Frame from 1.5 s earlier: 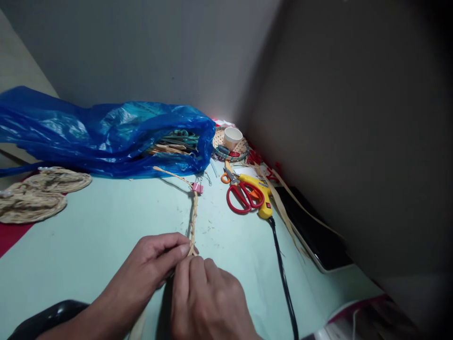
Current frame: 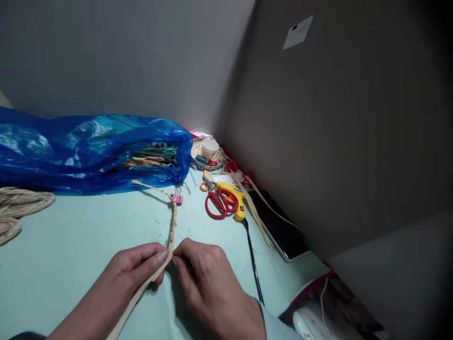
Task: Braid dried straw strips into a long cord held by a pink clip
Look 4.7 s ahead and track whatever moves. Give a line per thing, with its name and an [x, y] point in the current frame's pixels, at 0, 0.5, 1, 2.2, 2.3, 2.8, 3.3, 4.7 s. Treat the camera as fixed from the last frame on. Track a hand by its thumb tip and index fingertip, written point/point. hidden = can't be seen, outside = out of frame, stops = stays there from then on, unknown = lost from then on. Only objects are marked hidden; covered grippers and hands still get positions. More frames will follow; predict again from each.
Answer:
long dried straw strip: [270, 208] [270, 208] [262, 191] [196, 266] [186, 270] [201, 254] [176, 289] [182, 281]
left hand: [175, 253]/[164, 273] [172, 249]/[158, 276] [174, 247]/[157, 275] [177, 248]/[173, 269] [177, 252]/[173, 268] [176, 249]/[171, 273] [176, 250]/[175, 267] [173, 247]/[162, 276]
right hand: [179, 257]/[176, 270] [233, 220]/[228, 219] [259, 197]/[258, 194] [184, 291]/[187, 287] [180, 298]/[181, 292] [206, 272]/[198, 260] [191, 308]/[189, 330] [188, 303]/[191, 330]

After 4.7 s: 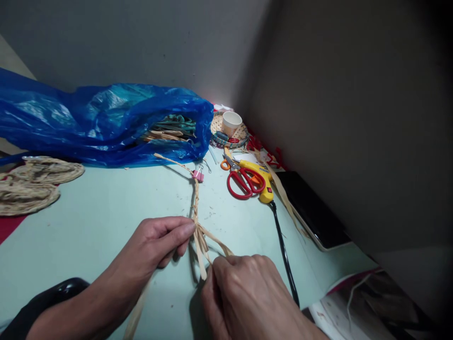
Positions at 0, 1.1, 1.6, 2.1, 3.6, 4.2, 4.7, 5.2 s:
braided straw cord: [195, 213] [194, 215] [187, 217] [186, 211] [190, 213] [189, 218] stops
left hand: [198, 223]/[186, 249] [196, 230]/[187, 254] [195, 235]/[192, 249] [187, 231]/[193, 251] [186, 271]/[199, 265] [195, 241]/[180, 251] [193, 240]/[178, 257] [193, 242]/[172, 259]
right hand: [213, 278]/[217, 302] [210, 249]/[203, 253] [178, 257]/[183, 252] [186, 230]/[171, 249] [181, 231]/[192, 237] [199, 239]/[188, 248] [205, 254]/[190, 268] [196, 242]/[198, 260]

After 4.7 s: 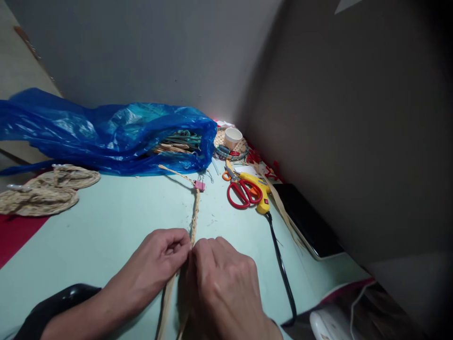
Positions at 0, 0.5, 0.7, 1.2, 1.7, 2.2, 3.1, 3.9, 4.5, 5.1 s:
left hand: [197, 244]/[182, 258] [196, 245]/[178, 260] [198, 247]/[184, 262] [199, 249]/[193, 262] [191, 246]/[189, 266] [191, 245]/[177, 273] [193, 240]/[192, 242] [196, 250]/[185, 263] [199, 247]/[188, 251] [198, 250]/[193, 249]
right hand: [208, 255]/[194, 267] [199, 245]/[201, 261] [196, 254]/[194, 266] [188, 281]/[186, 266] [196, 243]/[189, 269] [196, 248]/[193, 262] [195, 244]/[189, 258] [207, 258]/[201, 273] [176, 293]/[177, 281] [194, 248]/[193, 271]

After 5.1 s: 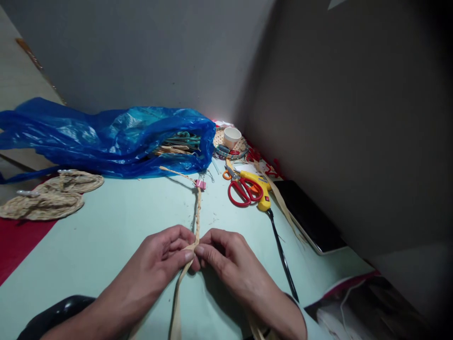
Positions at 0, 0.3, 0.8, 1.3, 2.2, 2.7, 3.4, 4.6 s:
left hand: [201, 247]/[196, 247] [199, 247]/[192, 266] [198, 252]/[190, 271] [196, 249]/[186, 275] [201, 278]/[209, 269] [203, 253]/[200, 265] [204, 249]/[191, 262] [208, 257]/[202, 264]
right hand: [197, 246]/[196, 268] [199, 247]/[201, 263] [198, 245]/[201, 259] [201, 251]/[208, 264] [201, 247]/[208, 255] [203, 248]/[202, 266] [209, 253]/[205, 266] [194, 299]/[188, 273]

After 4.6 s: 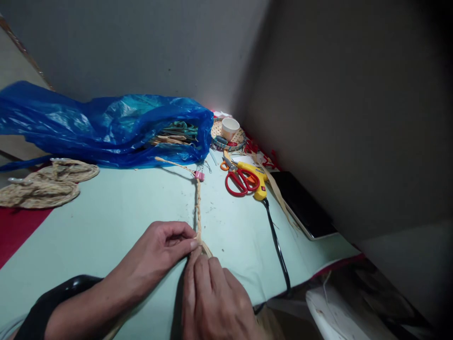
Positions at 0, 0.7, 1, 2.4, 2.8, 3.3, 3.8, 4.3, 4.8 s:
left hand: [205, 242]/[199, 249] [203, 243]/[199, 254] [197, 244]/[192, 260] [199, 291]/[214, 282] [212, 237]/[215, 234] [204, 243]/[194, 256] [203, 244]/[201, 252] [207, 242]/[202, 250] [207, 255]/[199, 243]
right hand: [191, 280]/[185, 258] [200, 239]/[196, 257] [200, 238]/[196, 252] [196, 238]/[193, 248] [202, 234]/[187, 244] [203, 247]/[201, 261] [190, 265]/[183, 254] [201, 248]/[200, 237] [197, 239]/[198, 259]

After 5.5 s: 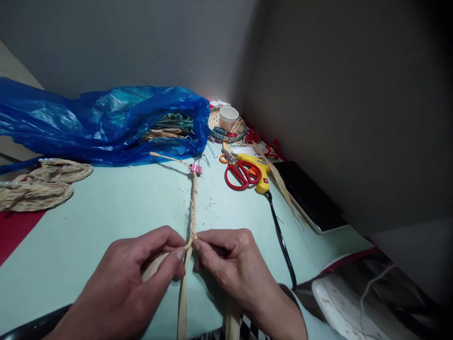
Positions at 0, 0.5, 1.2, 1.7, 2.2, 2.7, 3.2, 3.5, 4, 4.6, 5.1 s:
left hand: [188, 244]/[185, 266] [186, 295]/[205, 275] [194, 241]/[194, 238] [201, 241]/[201, 234] [198, 245]/[191, 244] [202, 256]/[193, 257] [198, 250]/[185, 263] [198, 246]/[186, 261] [199, 251]/[192, 263] [194, 252]/[188, 273] [189, 252]/[185, 272]
right hand: [196, 245]/[197, 275] [194, 246]/[193, 273] [200, 247]/[188, 274] [199, 247]/[178, 258] [199, 250]/[196, 270] [200, 253]/[201, 267] [205, 256]/[202, 273] [180, 285]/[171, 278] [193, 249]/[195, 270] [194, 247]/[193, 265] [195, 249]/[198, 270]

